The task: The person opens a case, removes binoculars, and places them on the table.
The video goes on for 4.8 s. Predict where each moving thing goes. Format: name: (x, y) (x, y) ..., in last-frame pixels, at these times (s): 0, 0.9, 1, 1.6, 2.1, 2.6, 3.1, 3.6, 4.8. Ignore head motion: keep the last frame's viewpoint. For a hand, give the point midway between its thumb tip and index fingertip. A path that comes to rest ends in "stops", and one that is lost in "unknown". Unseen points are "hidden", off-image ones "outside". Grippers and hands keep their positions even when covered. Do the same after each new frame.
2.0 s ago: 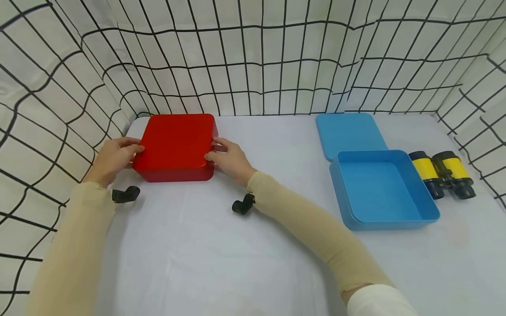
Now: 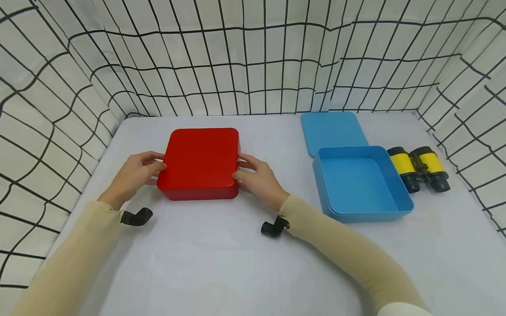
red case lid: (201, 158) (217, 168) (220, 170) (235, 177) (246, 181) (244, 181) (239, 183) (226, 185) (216, 188)
red case base: (200, 194) (218, 207) (220, 209) (236, 216) (247, 221) (246, 221) (239, 223) (227, 226) (216, 229)
left hand: (158, 159) (175, 172) (177, 173) (191, 181) (200, 186) (199, 186) (193, 186) (182, 187) (173, 187)
right hand: (226, 163) (244, 174) (247, 176) (263, 181) (274, 184) (273, 184) (267, 186) (256, 189) (247, 191)

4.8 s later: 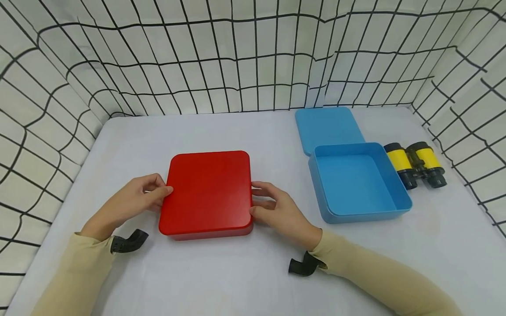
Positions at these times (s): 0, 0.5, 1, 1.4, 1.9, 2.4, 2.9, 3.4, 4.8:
left hand: (162, 192) (159, 190) (158, 190) (158, 189) (155, 184) (155, 180) (156, 182) (155, 184) (153, 186)

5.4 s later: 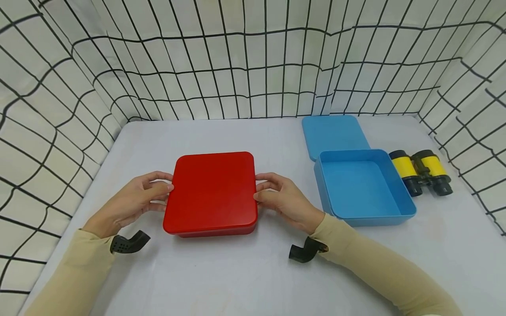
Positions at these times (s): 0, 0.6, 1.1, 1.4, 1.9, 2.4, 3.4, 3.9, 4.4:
red case lid: (213, 191) (213, 188) (212, 186) (212, 184) (212, 178) (212, 174) (213, 161) (211, 152) (213, 145)
left hand: (166, 183) (165, 180) (163, 176) (163, 173) (163, 169) (164, 165) (165, 153) (165, 144) (167, 137)
right hand: (246, 185) (246, 182) (246, 180) (246, 177) (245, 171) (245, 166) (245, 154) (243, 145) (244, 139)

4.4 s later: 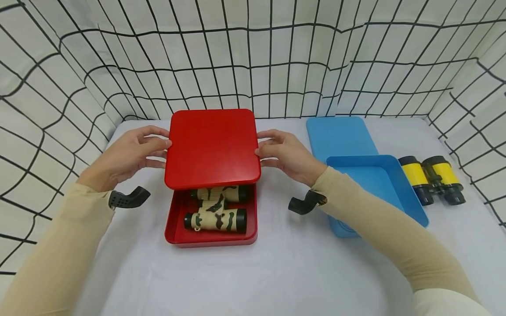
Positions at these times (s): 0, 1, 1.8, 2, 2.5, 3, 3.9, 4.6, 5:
red case lid: (213, 148) (215, 138) (215, 129) (215, 128) (216, 124) (216, 124) (220, 131) (222, 135) (223, 138)
left hand: (164, 139) (167, 130) (169, 122) (170, 120) (172, 116) (174, 116) (178, 116) (177, 118) (178, 121)
right hand: (246, 143) (246, 133) (246, 126) (246, 125) (244, 122) (243, 121) (247, 118) (249, 122) (248, 122)

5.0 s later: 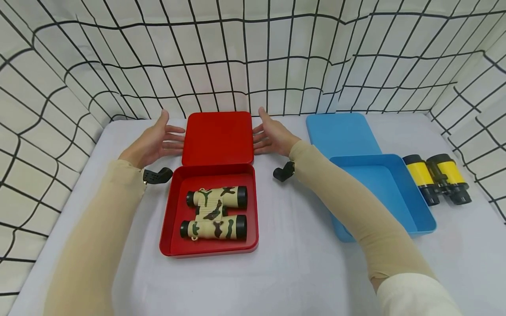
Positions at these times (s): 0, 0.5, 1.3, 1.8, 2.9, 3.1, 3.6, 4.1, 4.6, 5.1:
left hand: (170, 121) (170, 122) (163, 129) (161, 141) (168, 169) (168, 172) (166, 174) (167, 177) (164, 182) (161, 185)
right hand: (245, 121) (244, 123) (241, 125) (237, 128) (226, 155) (223, 163) (216, 180) (209, 193) (205, 202) (200, 209)

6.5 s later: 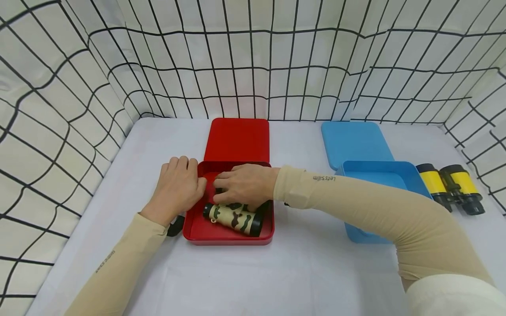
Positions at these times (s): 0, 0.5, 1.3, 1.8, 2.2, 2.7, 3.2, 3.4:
camouflage binoculars: (236, 209) (235, 209) (233, 208) (235, 204) (237, 200) (244, 198) (251, 200) (253, 201)
right hand: (222, 205) (221, 208) (218, 204) (219, 200) (222, 195) (229, 193) (237, 194) (239, 195)

